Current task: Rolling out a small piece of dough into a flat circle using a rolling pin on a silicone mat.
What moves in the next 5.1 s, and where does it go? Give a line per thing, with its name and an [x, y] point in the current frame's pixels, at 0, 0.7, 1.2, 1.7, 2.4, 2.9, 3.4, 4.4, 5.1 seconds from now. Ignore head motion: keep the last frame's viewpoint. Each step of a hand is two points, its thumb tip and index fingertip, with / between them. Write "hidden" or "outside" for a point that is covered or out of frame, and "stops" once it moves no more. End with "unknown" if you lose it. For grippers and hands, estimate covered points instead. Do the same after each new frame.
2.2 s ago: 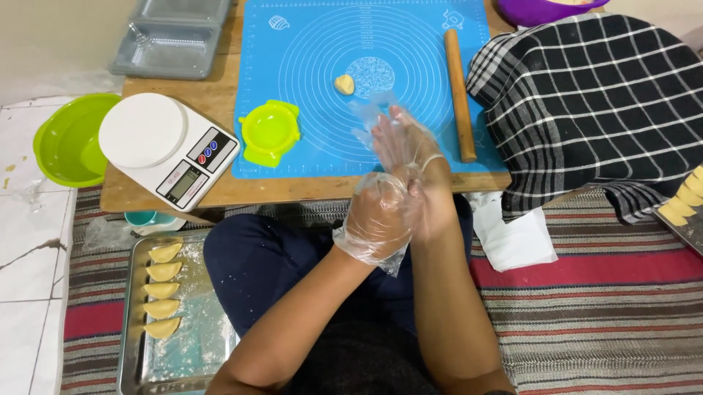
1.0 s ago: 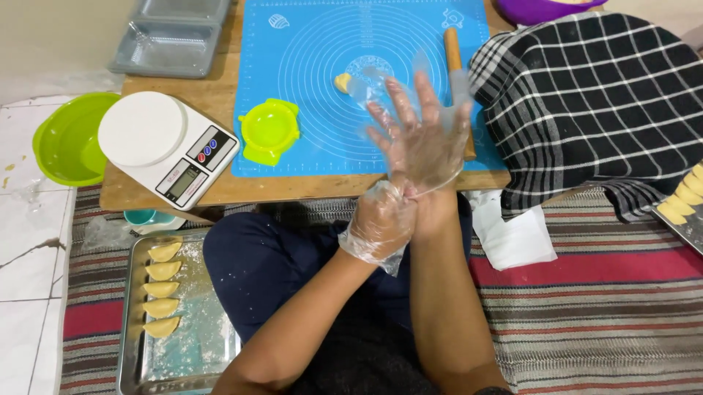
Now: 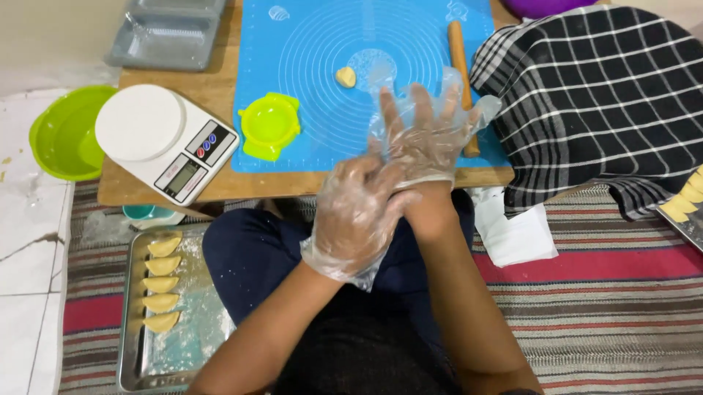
left hand: [409, 190]/[402, 168] [398, 175]/[396, 176] [426, 190]/[414, 173] [408, 173]/[398, 177] [412, 250]/[433, 228] [424, 229]/[433, 217] [428, 218]/[427, 207] [419, 207]/[423, 214] [428, 213]/[437, 222]
right hand: [437, 77]/[426, 64] [381, 157]/[390, 105] [428, 148]/[440, 113] [392, 152]/[387, 121] [365, 191]/[386, 147] [340, 169]/[348, 122] [345, 166]/[333, 121] [419, 181]/[438, 97] [523, 113]/[488, 60]

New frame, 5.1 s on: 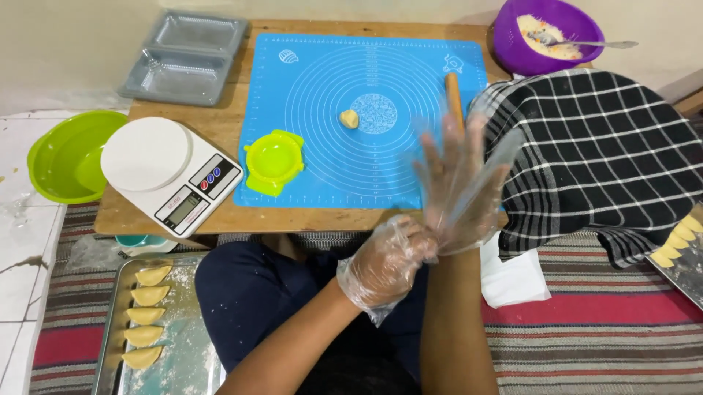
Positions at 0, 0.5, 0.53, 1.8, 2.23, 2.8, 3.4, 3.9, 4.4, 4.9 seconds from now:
left hand: [428, 243]/[436, 252] [417, 256]/[429, 257] [416, 254]/[427, 255] [430, 233]/[414, 222] [432, 232]/[416, 233] [421, 268]/[420, 274] [439, 241]/[451, 179] [457, 242]/[478, 193] [458, 227]/[468, 178] [429, 178]/[434, 121]
right hand: [515, 158]/[485, 109] [478, 165]/[452, 123] [495, 173]/[461, 125] [390, 161]/[412, 139] [406, 178]/[414, 135] [416, 164]/[425, 133] [446, 211]/[428, 166] [442, 224]/[432, 193] [448, 202]/[434, 178] [437, 147]/[419, 115]

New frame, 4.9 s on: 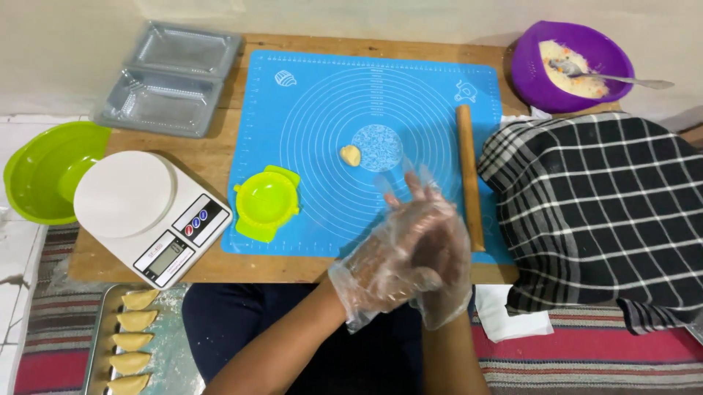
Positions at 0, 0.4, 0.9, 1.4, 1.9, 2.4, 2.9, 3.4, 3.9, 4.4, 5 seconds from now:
small pale yellow dough piece: [350, 155] [350, 155] [370, 158] [391, 181] [389, 184] [370, 228] hidden hidden hidden [384, 246] hidden
left hand: [448, 284]/[455, 201] [331, 171]/[327, 145] [349, 160]/[340, 136] [388, 182]/[384, 174] [395, 188]/[385, 163] [401, 231]/[393, 207] [408, 209]/[398, 211] [407, 200]/[404, 210] [407, 210]/[404, 228] [405, 225]/[401, 239] [410, 215]/[403, 221]
right hand: [455, 230]/[435, 180] [385, 156]/[391, 129] [356, 163]/[361, 152] [376, 196]/[389, 176] [383, 188]/[396, 174] [395, 167]/[405, 154] [396, 173]/[407, 162] [407, 170]/[419, 171] [406, 172]/[420, 179] [412, 184]/[416, 179] [401, 188]/[400, 190]

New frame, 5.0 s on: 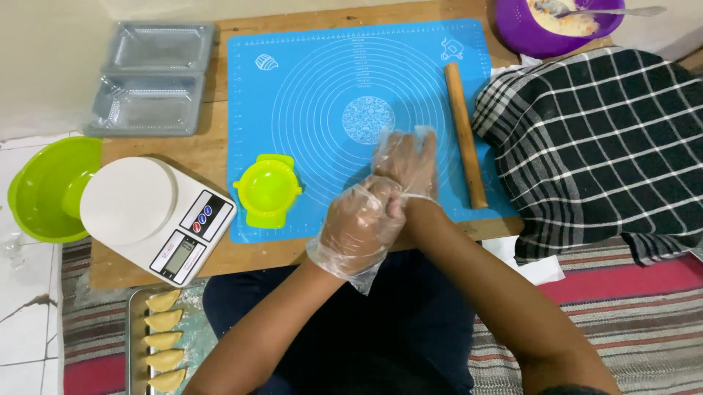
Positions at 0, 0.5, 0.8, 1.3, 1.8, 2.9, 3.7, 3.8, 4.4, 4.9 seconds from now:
small pale yellow dough piece: hidden hidden hidden [339, 213] hidden [365, 188] [362, 185] [363, 185] [356, 185] [355, 184]
left hand: [402, 192]/[395, 198] [408, 182]/[397, 194] [412, 202]/[414, 205] [383, 196]/[380, 178] [374, 184]/[389, 155] [365, 188]/[356, 171] [361, 184]/[357, 179] [357, 184]/[355, 179] [369, 194]/[353, 177] [364, 192]/[346, 167]
right hand: [393, 165]/[392, 167] [378, 142]/[388, 120] [325, 168]/[339, 123] [347, 183]/[367, 103] [350, 198]/[357, 135] [360, 199]/[365, 178] [364, 196]/[367, 179] [365, 199]/[369, 176] [365, 188]/[371, 179] [356, 195]/[368, 183]

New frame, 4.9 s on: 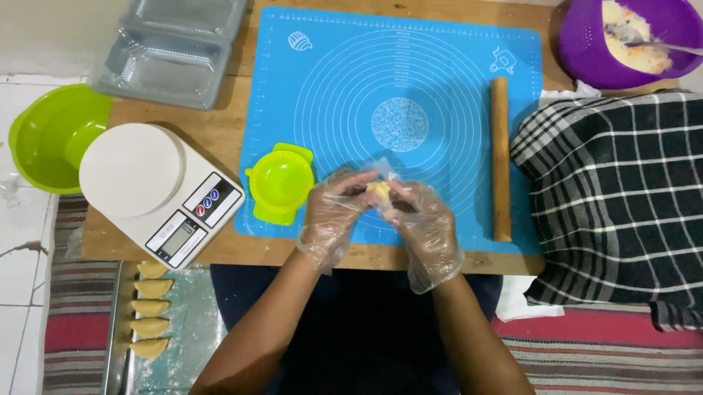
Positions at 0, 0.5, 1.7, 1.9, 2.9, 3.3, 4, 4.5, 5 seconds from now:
left hand: [387, 201]/[372, 170] [394, 213]/[385, 185] [399, 200]/[388, 176] [388, 193]/[381, 180] [389, 193]/[380, 175] [383, 186]/[378, 178] [385, 188]/[382, 184] [387, 184]/[383, 175] [391, 191]/[382, 179]
right hand: [378, 202]/[393, 193] [385, 201]/[399, 187] [381, 200]/[396, 176] [391, 196]/[400, 186] [380, 199]/[395, 181] [384, 196]/[398, 171] [396, 192]/[403, 181] [394, 196]/[402, 175] [388, 202]/[398, 180]

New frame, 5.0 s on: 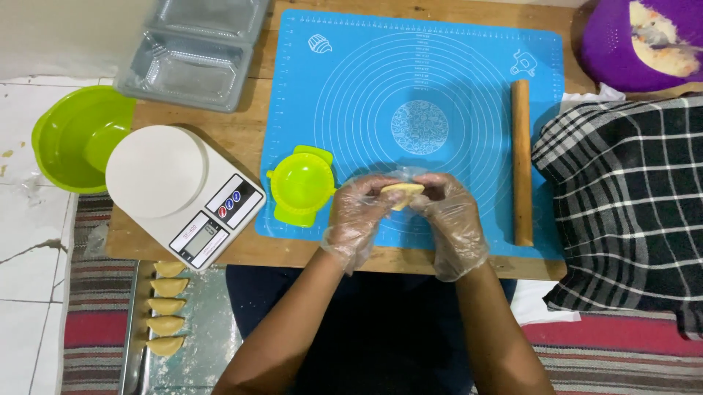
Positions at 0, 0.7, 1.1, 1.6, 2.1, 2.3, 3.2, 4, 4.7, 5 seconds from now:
left hand: [407, 192]/[397, 180] [389, 183]/[385, 177] [410, 193]/[398, 175] [396, 188]/[391, 183] [403, 193]/[395, 183] [398, 192]/[392, 184] [402, 193]/[396, 186] [401, 193]/[394, 185] [399, 192]/[394, 190] [405, 195]/[398, 190]
right hand: [404, 204]/[414, 181] [415, 196]/[422, 185] [407, 199]/[417, 187] [406, 200]/[414, 187] [401, 202]/[412, 182] [407, 202]/[417, 188] [403, 200]/[416, 186] [411, 201]/[421, 189] [417, 202]/[424, 189] [417, 192]/[423, 192]

